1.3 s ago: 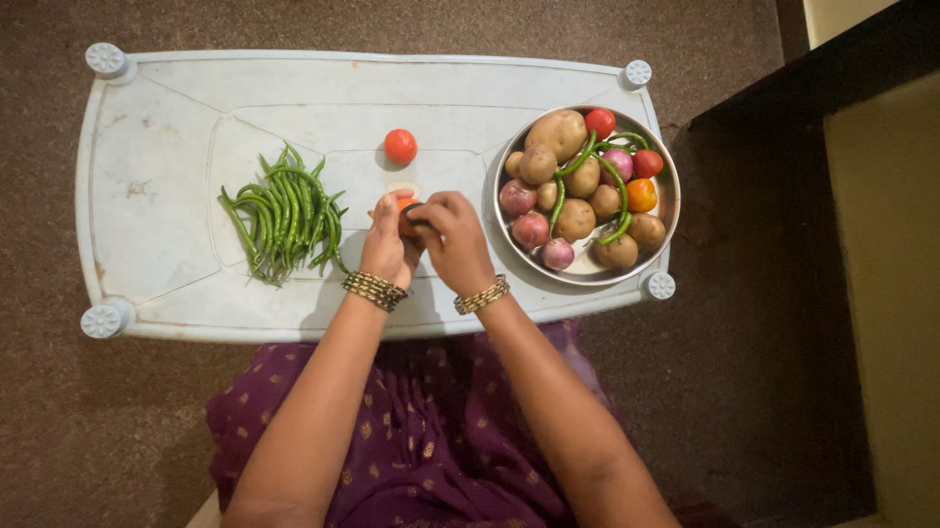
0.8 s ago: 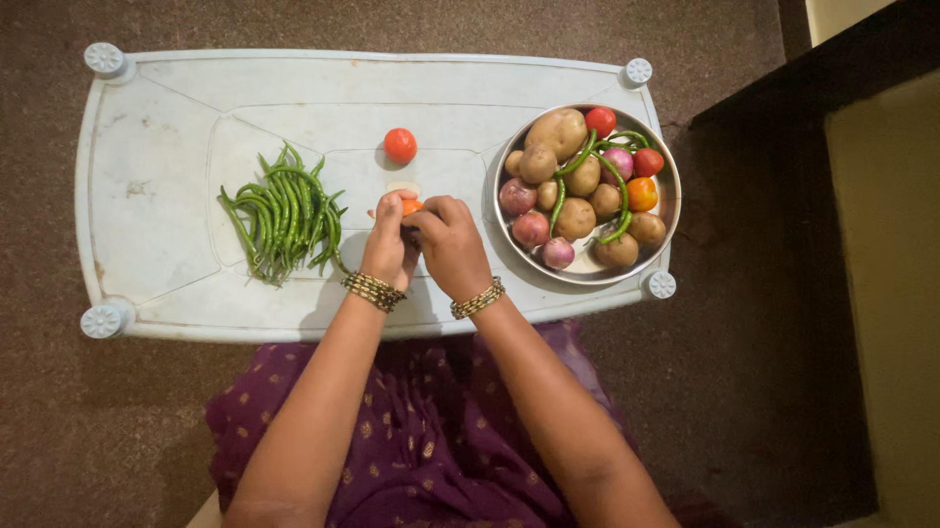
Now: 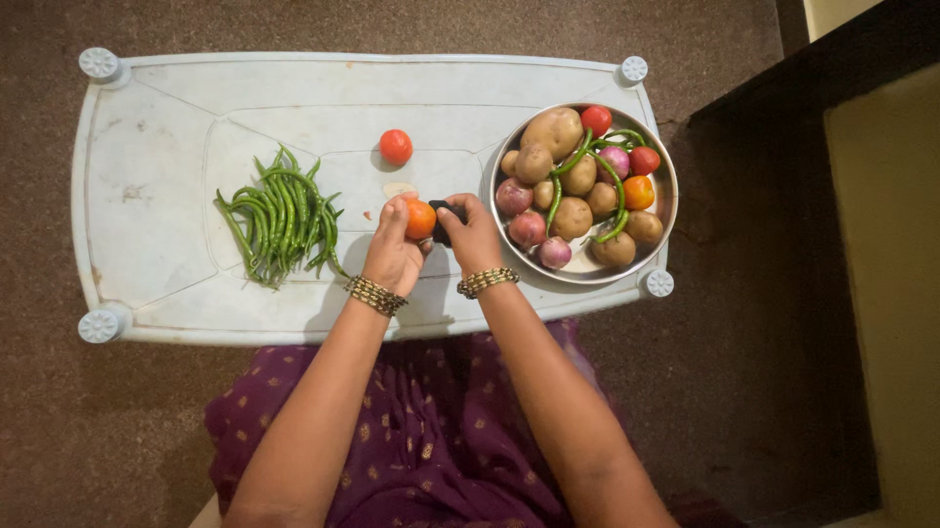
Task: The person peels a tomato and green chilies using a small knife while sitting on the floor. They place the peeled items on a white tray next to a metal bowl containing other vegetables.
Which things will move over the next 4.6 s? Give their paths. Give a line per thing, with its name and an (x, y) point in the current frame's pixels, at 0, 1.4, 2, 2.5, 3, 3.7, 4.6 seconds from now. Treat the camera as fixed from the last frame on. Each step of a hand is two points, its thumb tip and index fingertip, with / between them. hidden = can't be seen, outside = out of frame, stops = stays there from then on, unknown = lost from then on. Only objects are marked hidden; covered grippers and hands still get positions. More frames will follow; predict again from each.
small black peeler: (442, 220) (439, 208) (415, 227) (440, 216) (445, 214) (421, 226) (453, 214)
left hand: (394, 199)/(412, 195) (398, 202)/(405, 206) (376, 199)/(392, 195) (387, 202)/(402, 203) (396, 203)/(410, 198) (394, 200)/(412, 200) (407, 199)/(417, 191)
right hand: (440, 210)/(442, 206) (435, 209)/(433, 202) (412, 234)/(411, 223) (435, 221)/(435, 210) (439, 214)/(440, 206) (420, 226)/(417, 213) (445, 208)/(448, 202)

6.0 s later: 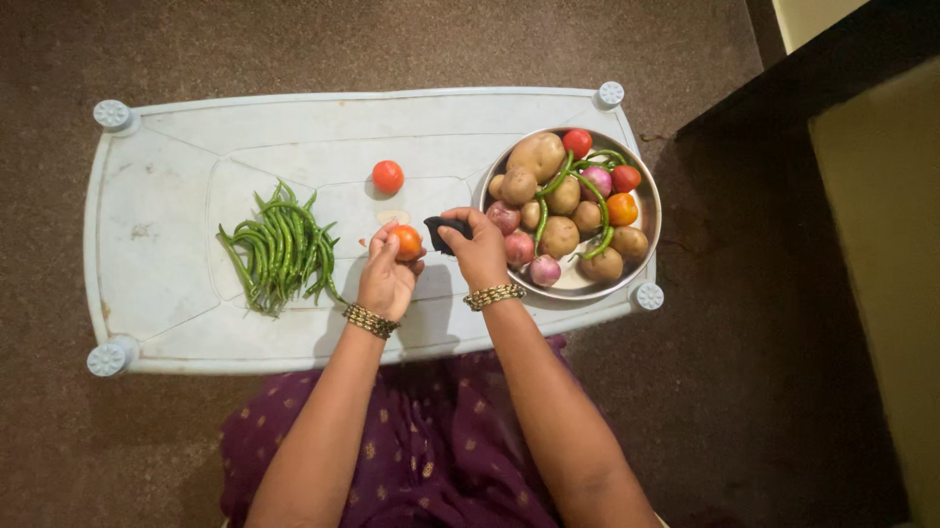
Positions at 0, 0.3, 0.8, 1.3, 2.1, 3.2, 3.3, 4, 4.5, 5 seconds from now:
small black peeler: (445, 232) (450, 231) (418, 243) (404, 247) (414, 248) (427, 240) (414, 245) (445, 239) (397, 258) (422, 243)
left hand: (389, 236)/(396, 224) (398, 235)/(409, 220) (392, 230)/(410, 223) (380, 227)/(397, 218) (385, 226)/(402, 216) (403, 234)/(413, 232) (388, 228)/(404, 226) (408, 237)/(414, 233) (368, 229)/(400, 224) (388, 231)/(413, 231)
right hand: (440, 230)/(444, 219) (448, 229)/(449, 217) (422, 249)/(416, 238) (414, 257)/(404, 248) (416, 253)/(412, 242) (423, 243)/(420, 232) (414, 254)/(408, 240) (438, 238)/(435, 228) (403, 268)/(395, 257) (425, 247)/(418, 234)

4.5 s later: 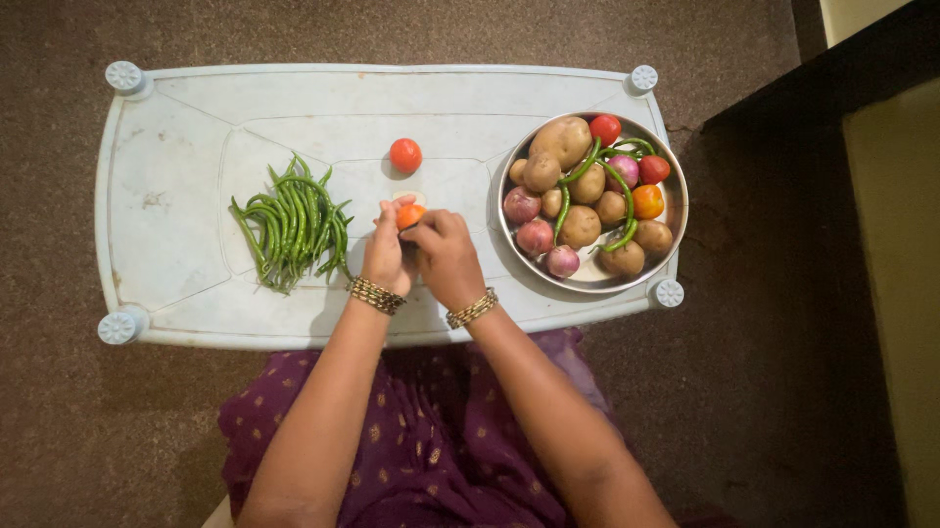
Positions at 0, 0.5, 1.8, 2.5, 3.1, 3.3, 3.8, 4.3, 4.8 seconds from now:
orange-red tomato: (410, 216) (423, 233) (415, 216) (417, 219) (402, 215) (408, 216) (427, 230) (410, 217) (436, 241)
small black peeler: (410, 235) (436, 220) (420, 235) (430, 229) (430, 233) (436, 229) (445, 218) (413, 240) (449, 219)
left hand: (380, 203)/(412, 200) (400, 206)/(426, 208) (394, 208)/(416, 208) (404, 212)/(424, 208) (376, 204)/(407, 201) (384, 201)/(406, 196) (408, 211)/(426, 211) (382, 202)/(414, 206) (422, 218)/(433, 217)
right hand: (416, 245)/(408, 234) (439, 225)/(432, 211) (425, 240)/(416, 223) (428, 231)/(425, 220) (436, 236)/(426, 226) (440, 229)/(435, 219) (442, 219)/(442, 209) (416, 244)/(409, 233) (446, 219)/(445, 212)

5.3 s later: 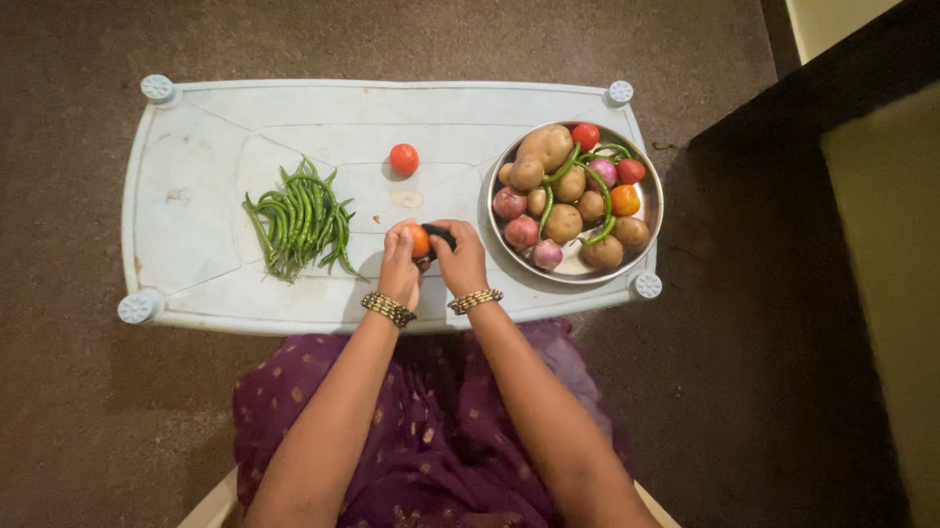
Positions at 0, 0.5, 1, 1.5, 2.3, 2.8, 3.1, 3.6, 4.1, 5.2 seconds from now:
orange-red tomato: (417, 241) (425, 240) (426, 239) (424, 226) (417, 225) (443, 237) (428, 224) (439, 225) (447, 226) (448, 222)
small black peeler: (439, 236) (452, 233) (451, 232) (441, 232) (419, 243) (465, 225) (449, 226) (459, 220) (469, 217) (478, 212)
left hand: (401, 230)/(412, 223) (415, 237)/(412, 219) (424, 248)/(413, 220) (431, 243)/(423, 210) (421, 241)/(410, 209) (448, 255)/(437, 220) (433, 238)/(421, 208) (445, 243)/(434, 209) (444, 234)/(437, 213) (442, 231)/(437, 205)
right hand: (436, 239)/(435, 229) (449, 236)/(448, 224) (448, 231)/(446, 221) (440, 235)/(437, 225) (422, 249)/(417, 236) (460, 224)/(457, 215) (442, 229)/(443, 219) (455, 223)/(453, 214) (463, 213)/(462, 209) (477, 208)/(473, 197)

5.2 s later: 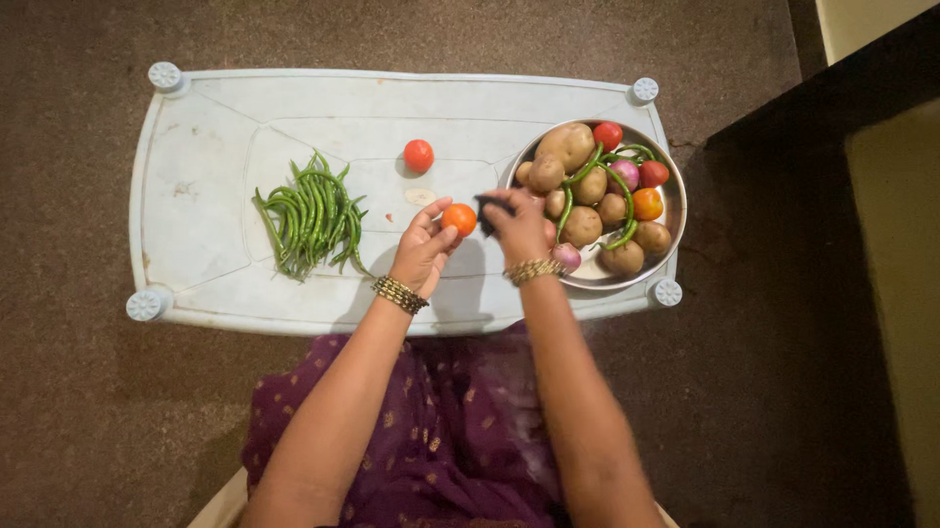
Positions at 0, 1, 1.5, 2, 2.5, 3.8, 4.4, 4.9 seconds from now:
orange-red tomato: (458, 220) (469, 229) (436, 207) (467, 230) (439, 211) (443, 219) (441, 216) (458, 225)
small black peeler: (489, 211) (485, 215) (441, 225) (483, 213) (451, 215) (457, 212) (461, 213) (474, 211)
left hand: (453, 229)/(448, 202) (466, 246)/(461, 208) (422, 214)/(425, 198) (467, 241)/(462, 212) (432, 218)/(432, 205) (443, 225)/(439, 203) (435, 223)/(430, 204) (453, 235)/(447, 210)
right hand: (488, 206)/(485, 195) (485, 212)/(479, 206) (444, 236)/(438, 223) (483, 212)/(479, 205) (447, 226)/(447, 216) (459, 215)/(457, 210) (462, 219)/(461, 211) (476, 212)/(474, 201)

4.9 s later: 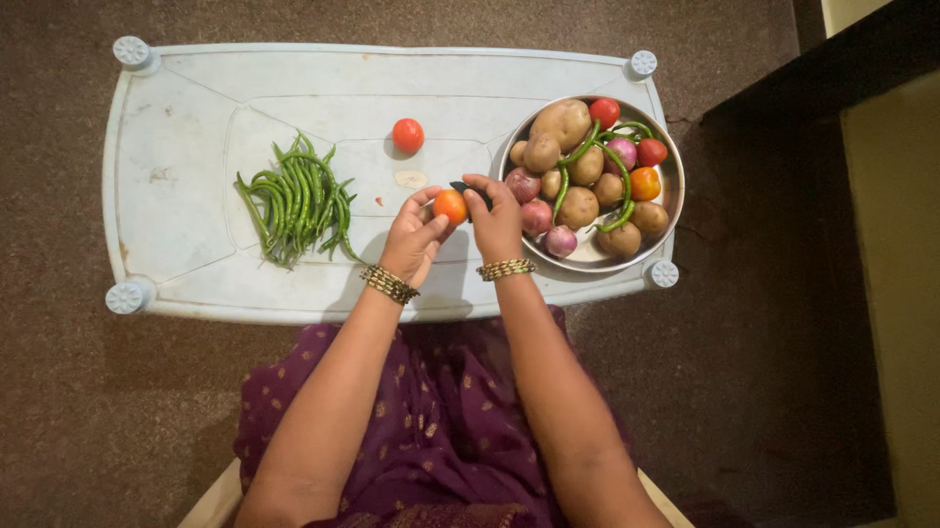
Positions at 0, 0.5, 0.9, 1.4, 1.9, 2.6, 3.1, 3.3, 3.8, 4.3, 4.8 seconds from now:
orange-red tomato: (449, 207) (426, 194) (437, 207) (448, 212) (421, 193) (449, 210) (441, 205) (428, 200) (421, 200) (450, 212) (420, 195)
small black peeler: (466, 192) (431, 207) (446, 200) (459, 198) (426, 209) (463, 200) (458, 197) (448, 200) (437, 207) (459, 195) (430, 219)
left hand: (444, 218)/(437, 192) (426, 214)/(415, 181) (443, 223)/(433, 190) (450, 230)/(438, 187) (426, 207)/(407, 178) (450, 230)/(443, 191) (445, 220)/(430, 192) (421, 201)/(414, 193) (411, 196)/(410, 189) (436, 210)/(443, 190) (406, 196)/(413, 182)
right hand: (467, 193)/(465, 181) (432, 217)/(429, 207) (450, 205)/(445, 194) (463, 200)/(457, 191) (429, 217)/(427, 210) (467, 195)/(461, 191) (462, 199)/(458, 190) (444, 208)/(442, 199) (440, 212)/(436, 200) (468, 194)/(459, 185) (429, 224)/(427, 212)

